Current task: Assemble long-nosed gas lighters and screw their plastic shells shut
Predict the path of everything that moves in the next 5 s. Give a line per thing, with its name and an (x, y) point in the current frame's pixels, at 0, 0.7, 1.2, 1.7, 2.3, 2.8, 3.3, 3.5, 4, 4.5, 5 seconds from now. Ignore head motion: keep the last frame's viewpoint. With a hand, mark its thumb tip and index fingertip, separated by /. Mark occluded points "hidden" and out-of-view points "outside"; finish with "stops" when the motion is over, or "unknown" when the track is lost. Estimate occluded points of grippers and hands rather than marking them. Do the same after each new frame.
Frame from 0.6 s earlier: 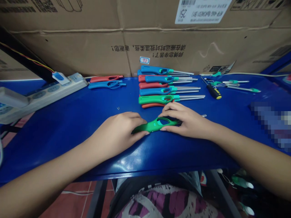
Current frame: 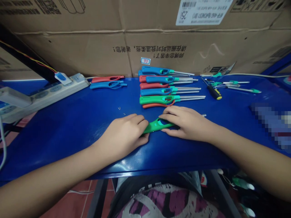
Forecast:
green long-nosed lighter: (156, 125) (158, 120) (161, 120) (158, 126) (158, 126) (158, 122) (157, 114) (159, 116) (158, 118) (158, 123) (162, 118)
left hand: (145, 132)/(145, 128) (154, 127)/(152, 121) (154, 125)/(155, 115) (156, 132)/(151, 127) (156, 132)/(154, 128) (154, 128)/(153, 122) (148, 119)/(145, 116) (150, 122)/(148, 119) (151, 122)/(144, 127) (151, 128)/(146, 130) (150, 124)/(153, 118)
right hand: (164, 130)/(160, 120) (170, 122)/(169, 121) (168, 120)/(171, 119) (169, 127)/(159, 123) (163, 129)/(157, 125) (168, 124)/(166, 122) (183, 113)/(181, 112) (175, 117)/(170, 113) (173, 120)/(171, 117) (172, 124)/(169, 124) (174, 119)/(174, 119)

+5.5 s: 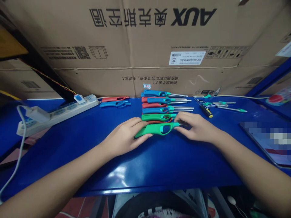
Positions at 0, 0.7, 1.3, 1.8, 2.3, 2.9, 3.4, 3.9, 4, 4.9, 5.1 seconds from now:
green long-nosed lighter: (159, 129) (151, 135) (129, 106) (151, 128) (163, 146) (161, 146) (164, 144) (167, 140) stops
black and yellow screwdriver: (206, 111) (206, 111) (208, 109) (208, 108) (220, 98) (145, 121) (150, 115) (175, 107) (174, 108) (174, 114) (172, 117)
left hand: (150, 136)/(152, 126) (151, 146)/(143, 145) (132, 115)/(129, 115) (144, 138)/(148, 132) (154, 152)/(159, 140) (153, 157)/(154, 149) (153, 153)/(156, 144) (156, 142)/(155, 127) (156, 141)/(155, 130) (158, 145)/(158, 146) (160, 149)/(161, 149)
right hand: (176, 128)/(176, 127) (179, 128)/(174, 124) (188, 121)/(187, 114) (205, 106)/(206, 101) (211, 100)/(212, 96) (146, 123)/(147, 118) (156, 111)/(158, 109) (182, 94)/(181, 100) (180, 96)/(180, 101) (173, 110)/(173, 106) (164, 126)/(167, 102)

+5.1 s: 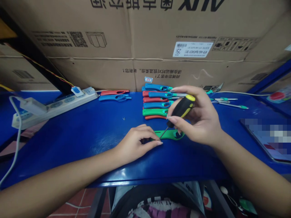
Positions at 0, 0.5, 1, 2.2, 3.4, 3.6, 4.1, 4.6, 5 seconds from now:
green long-nosed lighter: (171, 134) (169, 135) (168, 135) (167, 135) (166, 135) (166, 137) (166, 136) stops
black and yellow screwdriver: (181, 110) (178, 108) (176, 111) (175, 116) (158, 113) (164, 116) (162, 117) (164, 115) (164, 113)
left hand: (162, 143)/(163, 143) (157, 142)/(160, 126) (157, 142)/(161, 131) (157, 142)/(154, 137) (157, 143)/(156, 133) (157, 144)/(158, 133) (158, 144)/(158, 138) stops
right hand: (170, 120)/(173, 94) (166, 113)/(174, 93) (165, 118)/(172, 97) (163, 123)/(170, 102) (157, 120)/(149, 98) (154, 120)/(150, 105) (164, 119)/(152, 101) (165, 116)/(155, 100) (169, 112)/(157, 96)

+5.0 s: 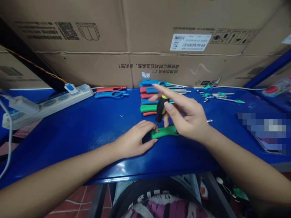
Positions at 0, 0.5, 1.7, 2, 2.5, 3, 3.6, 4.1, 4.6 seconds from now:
green long-nosed lighter: (166, 131) (165, 132) (166, 132) (167, 131) (164, 132) (165, 132) (161, 133) (162, 132) (159, 134)
black and yellow screwdriver: (161, 108) (166, 110) (165, 112) (166, 113) (158, 115) (161, 116) (165, 119) (159, 121) (162, 119)
right hand: (166, 107)/(154, 90) (158, 116)/(151, 94) (157, 119)/(150, 97) (163, 114)/(153, 99) (160, 118)/(148, 101) (163, 115)/(151, 102) (159, 120)/(152, 108) (161, 120)/(147, 111) (157, 123)/(149, 106)

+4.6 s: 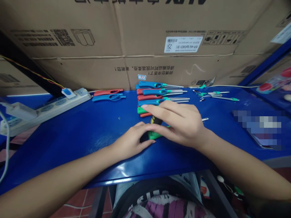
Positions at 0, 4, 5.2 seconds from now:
green long-nosed lighter: (156, 134) (105, 105) (103, 105)
black and yellow screwdriver: (156, 121) (197, 98) (197, 98)
left hand: (155, 140)/(157, 131) (108, 99)/(108, 97) unknown
right hand: (152, 124)/(143, 108) (193, 101)/(198, 100) (192, 101)/(197, 98)

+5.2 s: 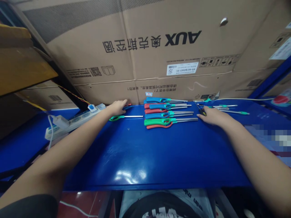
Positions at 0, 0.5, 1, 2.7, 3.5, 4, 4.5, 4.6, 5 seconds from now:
green long-nosed lighter: (118, 117) (118, 117) (125, 115) (113, 112) stops
blue lighter shell half: hidden (123, 100) (122, 116) (135, 110) (162, 144) (161, 138) (173, 145) (173, 152) (171, 149)
red lighter shell: hidden (124, 98) (117, 120) (115, 118) (123, 115) stops

